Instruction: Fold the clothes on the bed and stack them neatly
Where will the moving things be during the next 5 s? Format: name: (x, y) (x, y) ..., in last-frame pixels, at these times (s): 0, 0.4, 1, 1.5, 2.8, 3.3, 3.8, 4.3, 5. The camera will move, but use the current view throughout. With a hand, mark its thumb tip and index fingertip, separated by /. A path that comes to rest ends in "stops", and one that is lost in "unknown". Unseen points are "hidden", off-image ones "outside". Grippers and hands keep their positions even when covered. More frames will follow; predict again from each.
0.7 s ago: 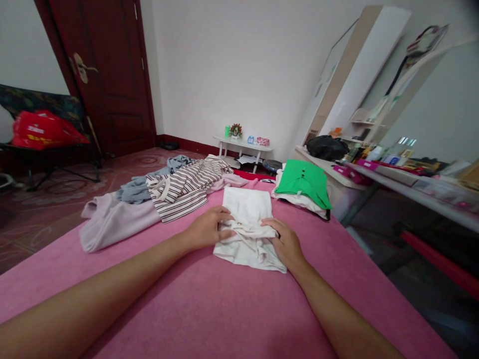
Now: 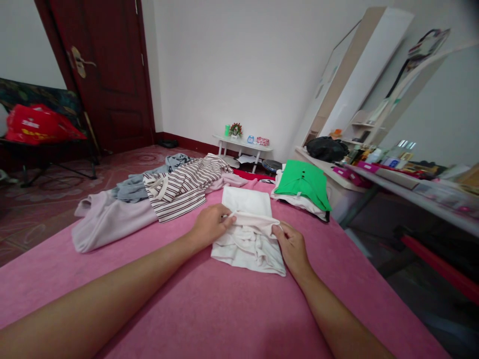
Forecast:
white buttoned garment: (249, 232) (250, 228) (250, 236) (245, 236) (245, 236) (244, 233) (249, 232) (274, 206) (300, 189)
left hand: (233, 219)/(232, 222) (232, 232)/(236, 235) (266, 220)/(259, 202) (260, 223)/(259, 204) (249, 235)/(243, 217) (227, 224)/(213, 222) (238, 216)/(255, 227) (226, 198)/(231, 198) (242, 212)/(244, 206)
right hand: (275, 226)/(272, 237) (280, 234)/(274, 238) (261, 292)/(272, 283) (241, 197)/(240, 192) (258, 225)/(266, 216) (266, 229)/(275, 228) (245, 225)/(256, 211) (283, 204)/(280, 196) unknown

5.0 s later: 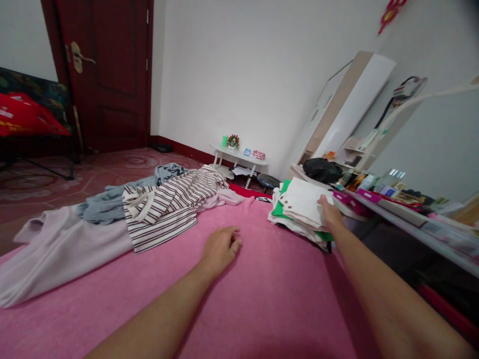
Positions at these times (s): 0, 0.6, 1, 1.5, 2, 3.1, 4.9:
white buttoned garment: (305, 218) (312, 207) (314, 211) stops
black-and-white striped shirt: (172, 204) (172, 204) (172, 204) (172, 204) (178, 201) (226, 288) (233, 253)
left hand: (238, 241)/(240, 233) (237, 244)/(241, 241) (235, 246)/(240, 245) (239, 272)/(241, 256) (139, 215)/(141, 201) (207, 276)/(210, 251) (186, 272)/(199, 261)

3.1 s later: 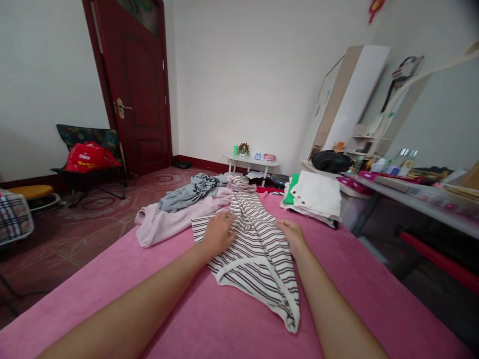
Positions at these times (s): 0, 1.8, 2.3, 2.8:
black-and-white striped shirt: (253, 249) (255, 229) (255, 210) (239, 216)
left hand: (240, 233)/(239, 221) (226, 235)/(233, 230) unknown
right hand: (274, 222)/(274, 223) (288, 235)/(288, 226) (322, 179)/(326, 176) (290, 197)/(301, 186)

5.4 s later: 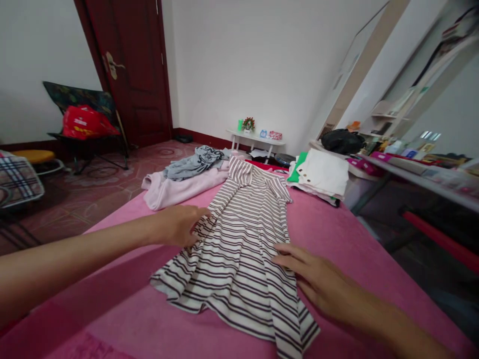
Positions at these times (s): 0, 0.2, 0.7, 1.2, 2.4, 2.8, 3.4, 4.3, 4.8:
black-and-white striped shirt: (243, 244) (245, 244) (256, 253) (259, 243) (255, 230) (255, 225) (250, 237) stops
left hand: (197, 239)/(215, 220) (197, 248)/(218, 229) (143, 253)/(165, 264) (279, 253)/(283, 228) (236, 180)/(234, 174) (245, 166)/(244, 157) (247, 184)/(247, 175) (167, 246)/(179, 219) unknown
right hand: (309, 277)/(273, 261) (304, 279)/(278, 272) (389, 315)/(382, 320) unknown

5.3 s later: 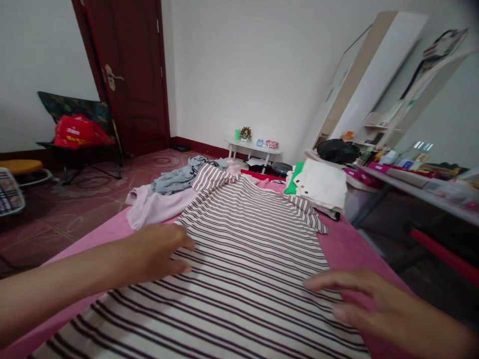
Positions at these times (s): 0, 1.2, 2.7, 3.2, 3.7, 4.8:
black-and-white striped shirt: (243, 259) (238, 239) (246, 254) (260, 252) hidden (258, 245)
left hand: (183, 263)/(192, 251) (212, 172)/(205, 172) unknown
right hand: (317, 295)/(299, 272) (253, 218)/(249, 211) (254, 184)/(252, 183) (254, 195)/(255, 192) unknown

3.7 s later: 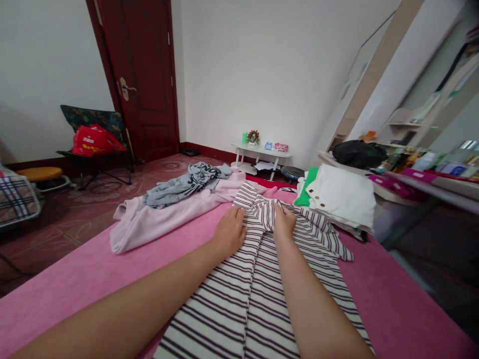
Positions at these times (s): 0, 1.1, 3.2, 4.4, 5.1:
black-and-white striped shirt: hidden (262, 273) (255, 307) (242, 293) (244, 273)
left hand: (244, 227)/(247, 214) (253, 236)/(256, 224) (252, 237)/(259, 223) (244, 209)/(252, 205) (240, 210)/(250, 201)

